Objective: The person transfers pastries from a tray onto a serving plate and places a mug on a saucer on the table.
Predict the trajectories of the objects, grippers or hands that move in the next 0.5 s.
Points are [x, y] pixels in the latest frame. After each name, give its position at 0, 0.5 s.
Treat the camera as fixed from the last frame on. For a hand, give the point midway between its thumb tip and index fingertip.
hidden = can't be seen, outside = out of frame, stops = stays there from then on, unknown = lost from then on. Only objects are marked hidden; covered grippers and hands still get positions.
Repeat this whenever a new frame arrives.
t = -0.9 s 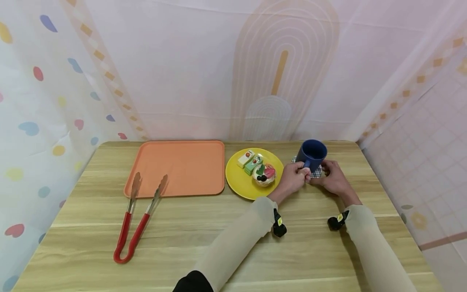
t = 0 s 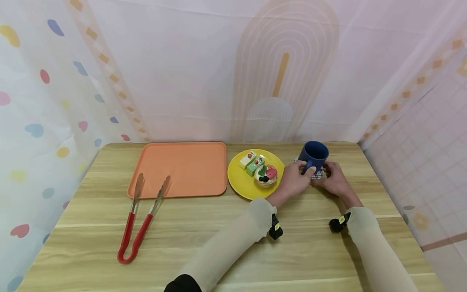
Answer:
left hand: [300, 166] [293, 154]

